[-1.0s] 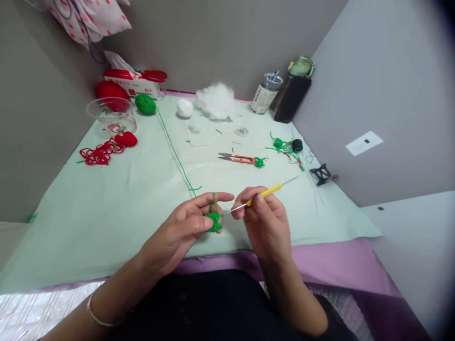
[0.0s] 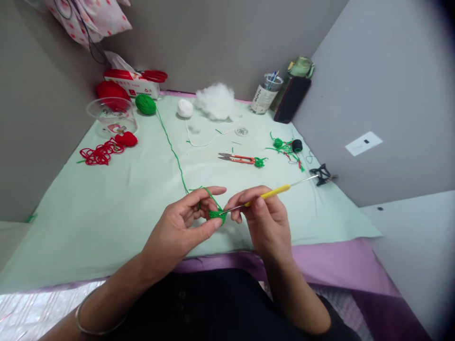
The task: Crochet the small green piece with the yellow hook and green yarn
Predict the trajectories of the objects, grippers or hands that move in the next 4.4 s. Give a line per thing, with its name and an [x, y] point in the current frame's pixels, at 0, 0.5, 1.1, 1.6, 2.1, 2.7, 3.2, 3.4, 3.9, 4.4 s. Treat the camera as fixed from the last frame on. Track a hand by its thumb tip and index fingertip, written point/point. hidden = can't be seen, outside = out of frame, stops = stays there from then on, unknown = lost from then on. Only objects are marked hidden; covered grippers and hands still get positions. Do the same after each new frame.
yellow-handled crochet hook: [272, 193] [260, 250] [261, 227] [260, 207] [267, 194] [269, 195] [265, 201] [270, 197] [271, 225] [262, 240]
left hand: [224, 218]/[225, 191] [222, 212]/[220, 187] [224, 208]/[221, 183] [225, 212]/[226, 191] [224, 218]/[224, 191] [222, 220]/[226, 195] [223, 218]/[222, 184] [225, 219]/[224, 187] [219, 216]/[223, 187] [213, 211]/[221, 191]
right hand: [254, 195]/[241, 203] [225, 226]/[213, 220] [226, 215]/[219, 204] [239, 203]/[226, 204] [251, 195]/[238, 204] [253, 195]/[238, 202] [240, 206]/[233, 205] [248, 200]/[239, 203] [235, 222]/[223, 222] [229, 225]/[213, 223]

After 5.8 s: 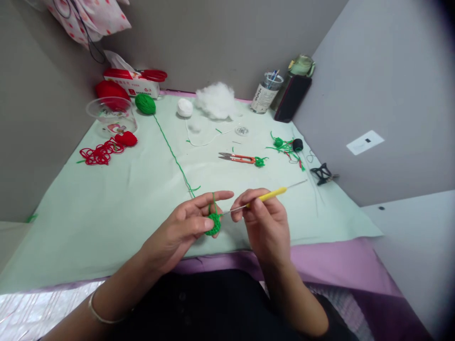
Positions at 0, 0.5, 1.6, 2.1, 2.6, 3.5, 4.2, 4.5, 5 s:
yellow-handled crochet hook: [269, 195] [264, 208] [272, 227] [271, 208] [298, 205] [278, 207] [270, 236] [271, 198] [268, 213]
small green crochet piece: [213, 224] [226, 221] [214, 212] [218, 215] [205, 206] [213, 215] [221, 219] [218, 215] [217, 212]
left hand: [220, 220]/[232, 194] [227, 219]/[227, 186] [220, 212]/[218, 182] [222, 207]/[224, 184] [211, 200]/[221, 184] [217, 207]/[218, 207] [225, 212]/[223, 184] [221, 210]/[218, 178] [225, 209]/[219, 181]
right hand: [253, 197]/[244, 203] [239, 210]/[230, 206] [233, 218]/[221, 217] [244, 206]/[233, 205] [267, 200]/[256, 198] [250, 204]/[241, 204] [237, 219]/[227, 213] [249, 199]/[238, 202] unknown

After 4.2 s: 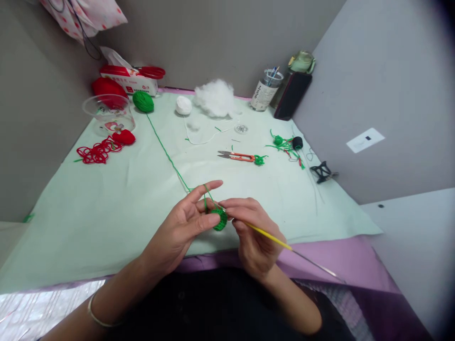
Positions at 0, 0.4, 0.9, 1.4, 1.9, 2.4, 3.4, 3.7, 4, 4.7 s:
yellow-handled crochet hook: [269, 236] [270, 197] [267, 213] [263, 228] [263, 205] [267, 194] [266, 241] [270, 207] [270, 194] [262, 212]
left hand: [223, 212]/[221, 183] [220, 210]/[217, 177] [223, 209]/[217, 179] [224, 207]/[220, 179] [225, 212]/[225, 188] [223, 216]/[221, 188] [223, 210]/[225, 187] [226, 213]/[224, 185] [223, 216]/[231, 190] [228, 219]/[222, 177]
right hand: [236, 219]/[225, 213] [248, 198]/[237, 202] unknown

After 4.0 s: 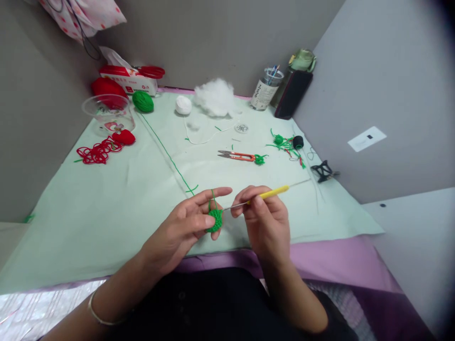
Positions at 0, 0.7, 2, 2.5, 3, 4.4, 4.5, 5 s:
yellow-handled crochet hook: [271, 193] [263, 211] [278, 229] [243, 255] [270, 202] [276, 217] [275, 225] [265, 261]
small green crochet piece: [214, 221] [224, 222] [216, 215] [217, 219] [223, 214] [217, 217] [216, 215] [216, 212]
left hand: [223, 215]/[231, 189] [229, 218]/[222, 176] [222, 206]/[224, 185] [224, 206]/[225, 186] [224, 211]/[226, 189] [218, 214]/[224, 191] [216, 214]/[223, 191] [217, 210]/[219, 189]
right hand: [253, 195]/[242, 200] [234, 209]/[227, 207] [241, 217]/[230, 211] [223, 218]/[214, 212] [241, 200]/[232, 199] [241, 214]/[229, 214] [238, 219]/[226, 220] [227, 228]/[215, 222]

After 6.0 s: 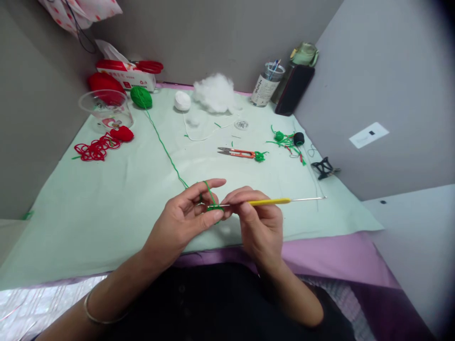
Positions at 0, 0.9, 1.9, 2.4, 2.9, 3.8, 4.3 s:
yellow-handled crochet hook: [269, 202] [267, 193] [278, 210] [260, 257] [240, 263] [272, 196] [285, 210]
small green crochet piece: [216, 209] [223, 216] [213, 210] [210, 209] [218, 210] [217, 215] [213, 205]
left hand: [224, 212]/[224, 183] [227, 213]/[227, 188] [219, 210]/[221, 187] [216, 205]/[221, 185] [223, 210]/[224, 182] [224, 208]/[226, 181] [221, 200]/[226, 187]
right hand: [239, 202]/[230, 203] [246, 195]/[236, 199] [245, 209]/[231, 209] [224, 222]/[212, 221] [221, 219]/[207, 218] [248, 196]/[238, 198] [248, 201]/[237, 198]

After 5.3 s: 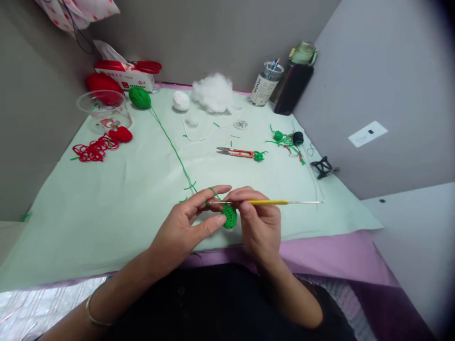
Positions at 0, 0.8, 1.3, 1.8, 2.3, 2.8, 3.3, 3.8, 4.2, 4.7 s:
yellow-handled crochet hook: [267, 203] [276, 196] [263, 265] [273, 243] [267, 238] [278, 217] [275, 228] [277, 223] [280, 221] [273, 212]
small green crochet piece: [229, 217] [214, 213] [208, 209] [211, 207] [214, 209] [206, 212] [200, 234] [215, 212] [209, 212] [204, 219]
left hand: [228, 216]/[229, 188] [221, 213]/[224, 187] [214, 209]/[219, 186] [217, 207]/[218, 184] [221, 203]/[223, 182] [209, 214]/[221, 194] [208, 232]/[225, 220] [222, 215]/[223, 188] [219, 210]/[220, 179] [211, 219]/[226, 195]
right hand: [240, 199]/[230, 200] [251, 199]/[239, 204] [225, 226]/[213, 223] [235, 223]/[221, 219] [231, 218]/[221, 209] [246, 212]/[237, 209] [244, 234]/[231, 228] [241, 216]/[235, 212] [245, 215]/[234, 211] [246, 214]/[236, 213]

